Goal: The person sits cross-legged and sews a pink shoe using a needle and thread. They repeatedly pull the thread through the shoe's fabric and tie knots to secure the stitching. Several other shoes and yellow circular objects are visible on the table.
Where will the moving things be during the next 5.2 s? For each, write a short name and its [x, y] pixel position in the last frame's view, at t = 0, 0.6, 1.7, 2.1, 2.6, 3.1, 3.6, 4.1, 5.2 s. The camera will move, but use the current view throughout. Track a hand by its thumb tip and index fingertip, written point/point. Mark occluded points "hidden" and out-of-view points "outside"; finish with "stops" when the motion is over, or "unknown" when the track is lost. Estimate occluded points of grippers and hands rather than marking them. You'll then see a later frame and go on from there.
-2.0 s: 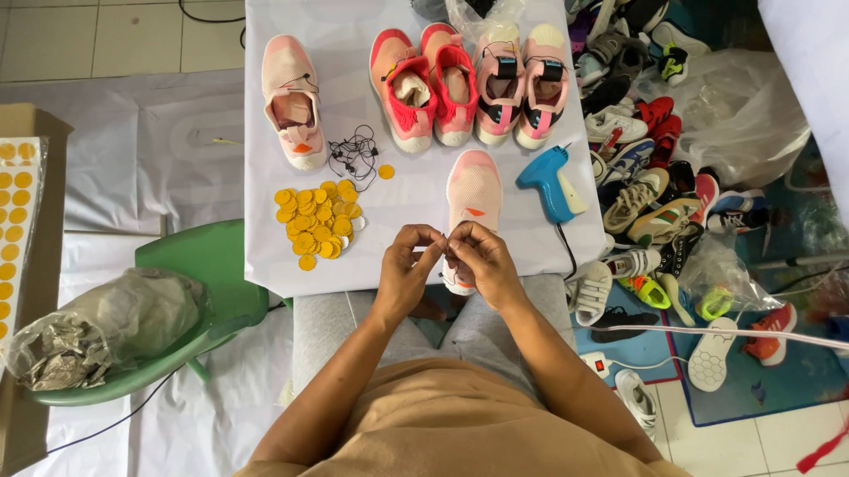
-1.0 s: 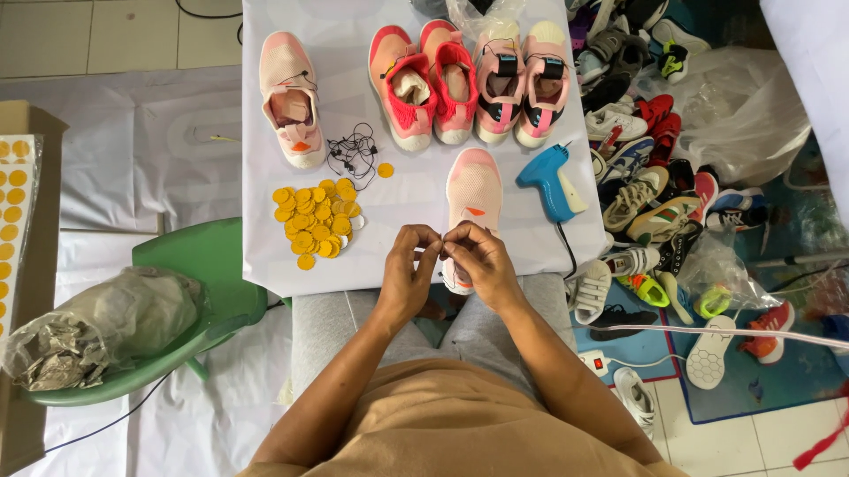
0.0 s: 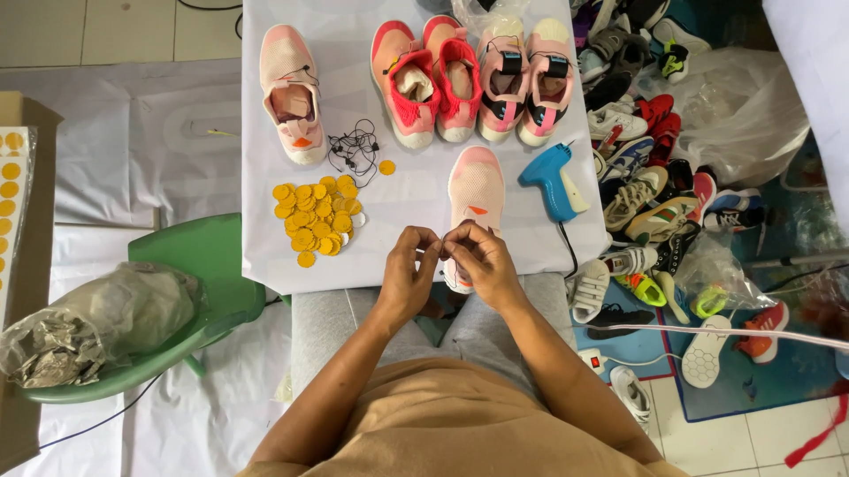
left hand: [437, 244]/[440, 246] [435, 245]/[438, 243] [438, 244]/[440, 244] [435, 245]/[438, 246] [439, 246]/[440, 247] [438, 246]/[441, 238] [441, 244]/[442, 245] [434, 243]/[437, 244] [430, 262]/[433, 261]
right hand: [449, 244]/[445, 243] [446, 247]/[444, 243] [449, 245]/[444, 245] [446, 249]/[443, 250] [451, 247]/[446, 250] [450, 247]/[447, 250] [449, 251]/[446, 253] [448, 245]/[442, 248] [450, 262]/[447, 262]

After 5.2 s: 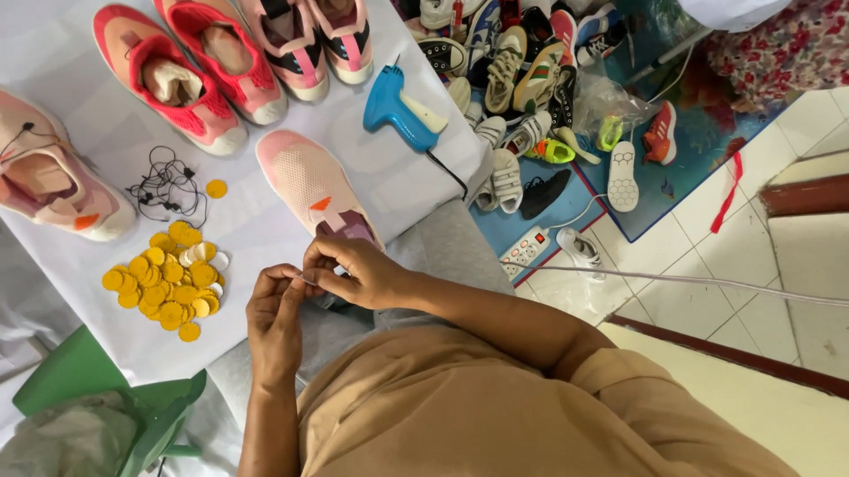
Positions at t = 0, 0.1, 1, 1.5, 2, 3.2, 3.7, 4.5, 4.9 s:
round yellow tag: [306, 277] [308, 280] [311, 271] [290, 271] [302, 269] [298, 275] [295, 269] [291, 260] hidden
left hand: [297, 278]/[300, 275] [300, 281]/[302, 278] [300, 281]/[300, 275] [283, 277]/[286, 275] [284, 279]/[290, 277] [287, 280]/[290, 279] [284, 281]/[283, 268] [281, 272]/[289, 263] [309, 272]/[318, 260]
right hand: [307, 274]/[305, 275] [310, 274]/[307, 275] [318, 265]/[314, 266] [316, 241]/[308, 240] [322, 275]/[299, 263] [365, 172]/[362, 178] [351, 183]/[352, 182] [350, 195]/[351, 191] [329, 221]/[330, 213]

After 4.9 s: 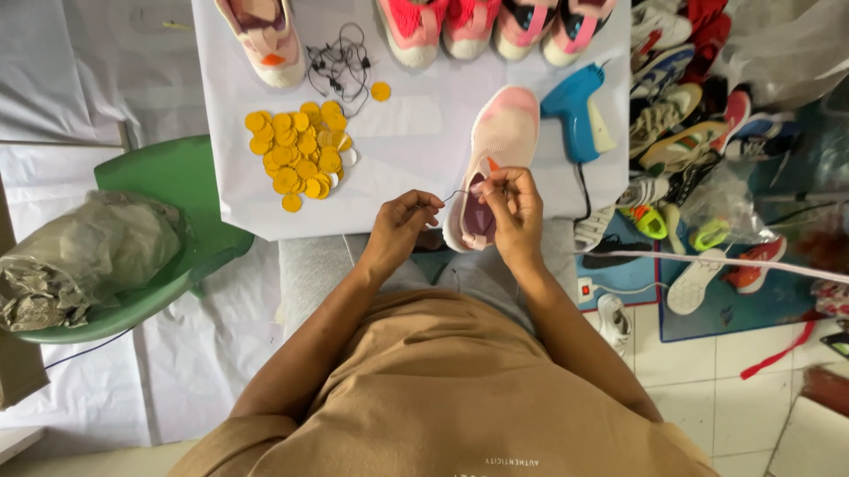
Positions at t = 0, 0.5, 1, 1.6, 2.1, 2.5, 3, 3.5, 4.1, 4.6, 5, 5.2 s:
pink knit slip-on shoe: [496, 162] [496, 162] [496, 162] [496, 162] [496, 162] [496, 162] [488, 164] [458, 154] [445, 147] stops
round yellow tag: hidden hidden hidden hidden [446, 165] [473, 156] [508, 146] [502, 167] hidden hidden hidden hidden
thin black tag string: [459, 192] [476, 154] [479, 152] [493, 162] [502, 171] [564, 144] [554, 135] [528, 150] [467, 165] [471, 160] [460, 165] [463, 165]
left hand: [429, 212]/[442, 206] [420, 160]/[427, 150] [429, 168]/[429, 161] [429, 165]/[431, 154] [428, 162]/[429, 153] [461, 157]/[472, 135] [472, 180]/[479, 164] [434, 163]/[437, 154] [445, 170]/[449, 156] [450, 170]/[454, 161] [432, 168]/[448, 156] [437, 166]/[458, 157]
right hand: [486, 185]/[491, 178] [543, 162]/[551, 148] [553, 164]/[560, 140] [577, 170]/[579, 150] [588, 173]/[584, 160] [642, 156]/[642, 139] [625, 140]/[624, 125] [553, 137]/[551, 129] [476, 166]/[470, 162] [468, 175]/[471, 170] [466, 174]/[462, 169] [471, 175]/[465, 169]

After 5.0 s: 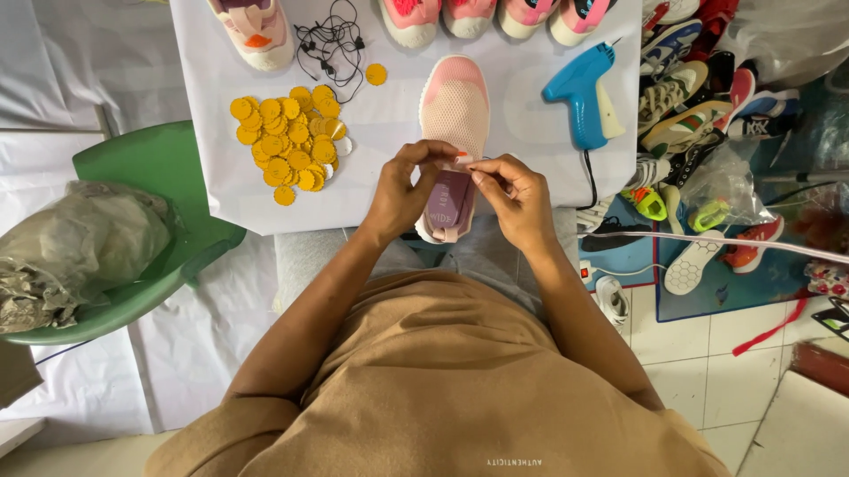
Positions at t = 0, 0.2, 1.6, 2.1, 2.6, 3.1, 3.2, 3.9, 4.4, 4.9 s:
thin black tag string: [470, 164] [473, 164] [488, 159] [489, 157] [489, 160] [487, 159] [487, 159] [464, 175] [451, 153] [464, 171]
left hand: [439, 167]/[457, 155] [445, 166]/[468, 157] [456, 180]/[456, 161] [459, 178]/[444, 157] [450, 171]/[457, 170] [455, 181]/[455, 172] [455, 182]/[453, 173] [451, 175]/[438, 172] [380, 129]/[370, 135] [390, 133]/[382, 134]
right hand: [476, 174]/[471, 168] [481, 175]/[474, 168] [482, 176]/[479, 169] [472, 177]/[469, 170] [471, 175]/[468, 173] [470, 178]/[465, 176] [468, 179]/[465, 179] [470, 179]/[469, 176] [510, 159]/[507, 156] [537, 156]/[533, 159]

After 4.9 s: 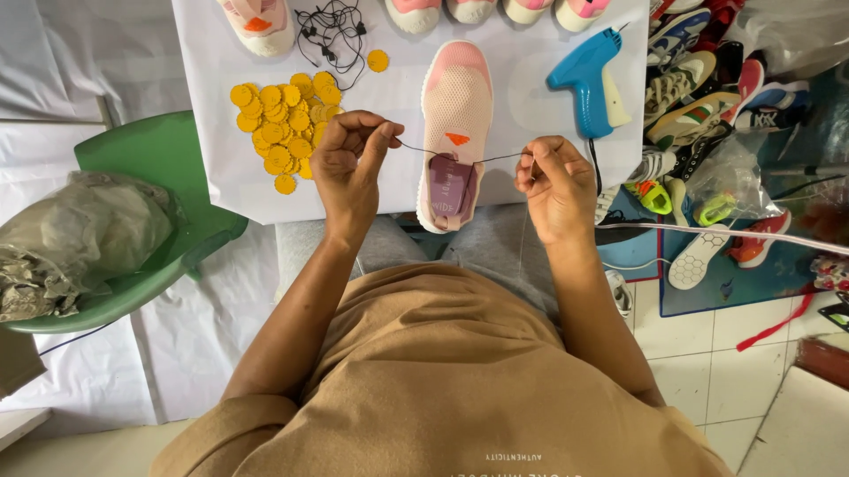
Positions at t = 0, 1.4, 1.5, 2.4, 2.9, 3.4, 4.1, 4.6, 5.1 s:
left hand: [390, 123]/[382, 125] [476, 189]/[465, 180] [473, 186]/[463, 181] [464, 189]/[467, 179] [455, 182]/[456, 174] [465, 187]/[465, 181] [466, 189]/[464, 178] [460, 183]/[467, 175] [453, 180]/[471, 157]
right hand: [538, 146]/[535, 149] [473, 178]/[470, 168] [470, 179]/[467, 169] [475, 185]/[467, 180] [478, 185]/[476, 187] [468, 190]/[468, 192] [466, 189]/[467, 189] [471, 184]/[471, 180] [484, 180]/[482, 180]

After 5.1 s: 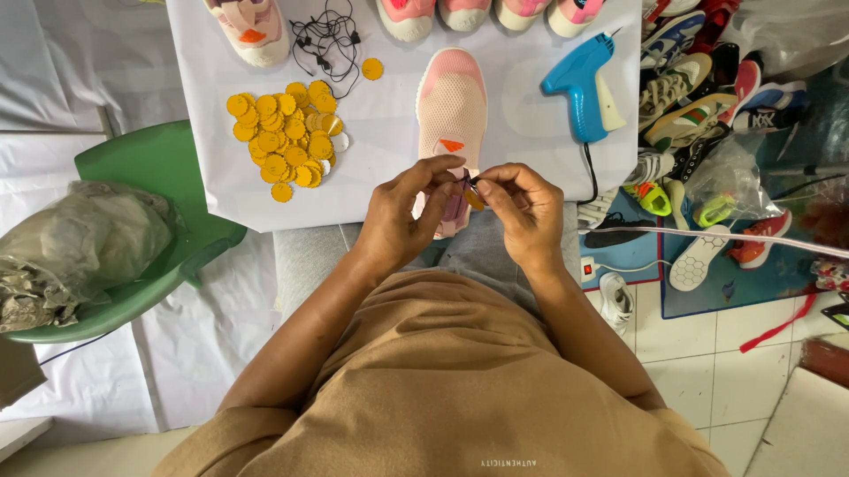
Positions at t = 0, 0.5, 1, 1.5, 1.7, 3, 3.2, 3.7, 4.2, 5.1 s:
left hand: [449, 185]/[466, 161] [450, 187]/[469, 173] [453, 187]/[460, 180] [460, 189]/[462, 185] [461, 187]/[462, 183] [461, 194]/[464, 189] stops

